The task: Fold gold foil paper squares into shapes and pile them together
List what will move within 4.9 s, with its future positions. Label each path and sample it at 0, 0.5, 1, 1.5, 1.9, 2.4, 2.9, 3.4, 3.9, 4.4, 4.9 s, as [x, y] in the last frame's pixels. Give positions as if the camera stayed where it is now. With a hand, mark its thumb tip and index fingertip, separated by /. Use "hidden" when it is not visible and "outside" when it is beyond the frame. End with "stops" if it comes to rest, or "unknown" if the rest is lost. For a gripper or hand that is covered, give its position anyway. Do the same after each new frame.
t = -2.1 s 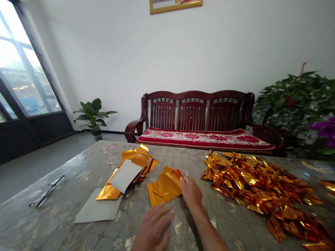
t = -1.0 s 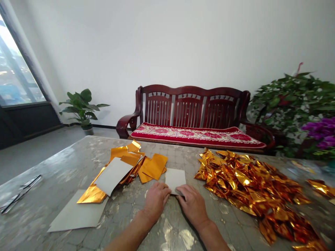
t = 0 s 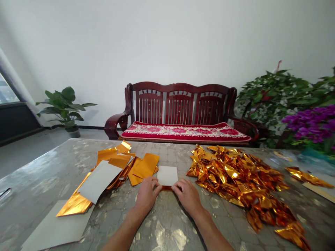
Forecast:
gold foil paper square with white back: [167, 177] [167, 177] [167, 177] [168, 177] [167, 177] [167, 178] [164, 180] [166, 182] [166, 181] [168, 184] [165, 181]
left hand: [160, 185]/[160, 189] [160, 185]/[158, 188] [160, 185]/[156, 188] [161, 186]/[165, 187] [163, 194]/[167, 191] [158, 195]/[161, 193] [169, 201]/[169, 196] [162, 193]/[166, 188] [167, 194]/[170, 185] [163, 190]/[167, 179] [158, 185]/[163, 179]
right hand: [174, 185]/[174, 190] [174, 185]/[176, 190] [174, 185]/[176, 189] [176, 185]/[176, 184] [170, 186]/[173, 180] [181, 185]/[180, 180] [174, 185]/[176, 179] [174, 185]/[175, 179] [176, 186]/[175, 179] [176, 181]/[174, 181] [175, 184]/[172, 186]

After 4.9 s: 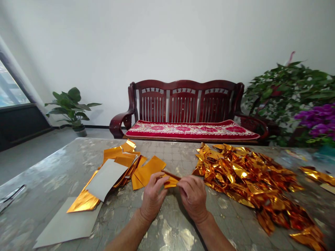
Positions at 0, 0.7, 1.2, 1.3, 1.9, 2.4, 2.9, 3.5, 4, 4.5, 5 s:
gold foil paper square with white back: [171, 181] [171, 178] [172, 180] [172, 181] [172, 180] [172, 179] [173, 181] [172, 177] [174, 202] [173, 206] [171, 203]
left hand: [164, 184]/[169, 178] [170, 190]/[170, 192] [167, 187]/[165, 192] [167, 187]/[164, 192] [165, 187]/[162, 189] [169, 189]/[170, 191] [166, 195]/[169, 195] [168, 192]/[168, 190] [167, 181]/[166, 188] [168, 188]/[168, 190] [168, 187]/[168, 188]
right hand: [181, 183]/[178, 185] [177, 190]/[176, 192] [176, 187]/[176, 190] [177, 187]/[177, 191] [177, 185]/[178, 188] [175, 187]/[178, 184] [184, 189]/[183, 183] [177, 187]/[178, 190] [179, 179]/[176, 179] [178, 189]/[175, 189] [178, 187]/[176, 188]

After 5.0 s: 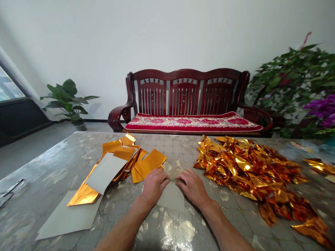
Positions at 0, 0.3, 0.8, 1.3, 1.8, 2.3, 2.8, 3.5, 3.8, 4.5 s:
gold foil paper square with white back: [172, 195] [172, 194] [173, 193] [173, 193] [174, 190] [174, 188] [173, 188] [172, 188] [172, 188] [175, 186]
left hand: [168, 180]/[168, 181] [167, 179]/[168, 183] [165, 186]/[166, 187] [164, 191]/[167, 185] [164, 188]/[165, 184] [167, 179]/[169, 177] [168, 178]/[169, 177] [166, 178]/[169, 176] [164, 178]/[168, 170] [172, 191]/[173, 186]
right hand: [179, 181]/[177, 182] [178, 179]/[177, 182] [183, 184]/[176, 185] [181, 187]/[173, 181] [183, 185]/[179, 176] [182, 180]/[179, 174] [182, 180]/[177, 180] [183, 179]/[178, 176] [181, 180]/[177, 181] [185, 193]/[180, 190]

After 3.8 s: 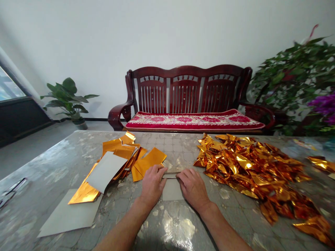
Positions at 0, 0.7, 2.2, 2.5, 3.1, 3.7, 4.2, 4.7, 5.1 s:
gold foil paper square with white back: [172, 186] [176, 184] [172, 179] [173, 178] [175, 179] [173, 180] [176, 179] [173, 176] [173, 174]
left hand: [164, 177]/[168, 169] [172, 189]/[173, 184] [167, 176]/[162, 179] [166, 177]/[161, 178] [170, 183]/[173, 182] [171, 195]/[173, 181] [172, 193]/[173, 182] [161, 181]/[170, 180] [167, 180]/[169, 180]
right hand: [181, 178]/[178, 179] [186, 192]/[180, 188] [183, 176]/[182, 179] [182, 175]/[182, 178] [181, 176]/[180, 177] [178, 177]/[180, 175] [183, 177]/[183, 177] [176, 180]/[177, 183] [176, 178]/[177, 182]

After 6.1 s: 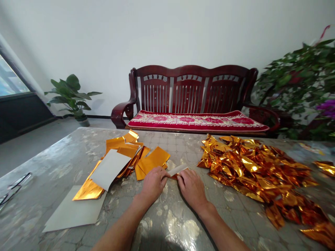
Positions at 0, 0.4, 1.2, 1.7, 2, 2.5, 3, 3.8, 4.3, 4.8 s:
gold foil paper square with white back: [175, 172] [177, 171] [177, 172] [176, 171] [176, 172] [175, 172] [176, 173] [178, 174] [179, 176] [183, 176]
left hand: [166, 177]/[170, 177] [165, 176]/[169, 174] [166, 175]/[169, 174] [167, 174]/[169, 175] [167, 175]/[169, 175] [170, 173]/[169, 176] [171, 173]/[170, 175] [172, 176]/[170, 176] [176, 178]/[178, 179] [178, 185]/[178, 187]
right hand: [179, 175]/[179, 179] [182, 175]/[182, 178] [181, 174]/[182, 179] [180, 172]/[182, 177] [180, 172]/[182, 177] [180, 173]/[182, 177] [180, 173]/[182, 177] [181, 176]/[183, 178] [183, 175]/[184, 176] [194, 172]/[195, 175]

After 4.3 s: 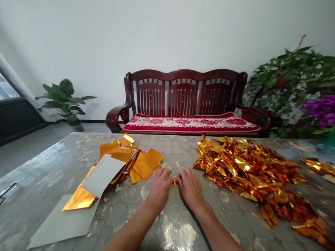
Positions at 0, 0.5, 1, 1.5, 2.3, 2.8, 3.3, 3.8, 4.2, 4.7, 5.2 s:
left hand: [172, 181]/[174, 182] [174, 189]/[174, 190] [179, 189]/[177, 190] [178, 190]/[179, 189] [176, 189]/[181, 182] [177, 189]/[180, 182] [178, 189]/[180, 182] [177, 189]/[180, 181] [177, 189]/[179, 181] [176, 190]/[179, 184] [176, 190]/[178, 184]
right hand: [178, 177]/[180, 179] [189, 174]/[191, 177] [184, 174]/[186, 174] [182, 173]/[183, 173] [183, 175]/[181, 176] [181, 175]/[179, 176] [179, 176]/[179, 178] [179, 178]/[178, 179] [180, 177]/[179, 180] [187, 175]/[182, 172] [186, 175]/[182, 175]

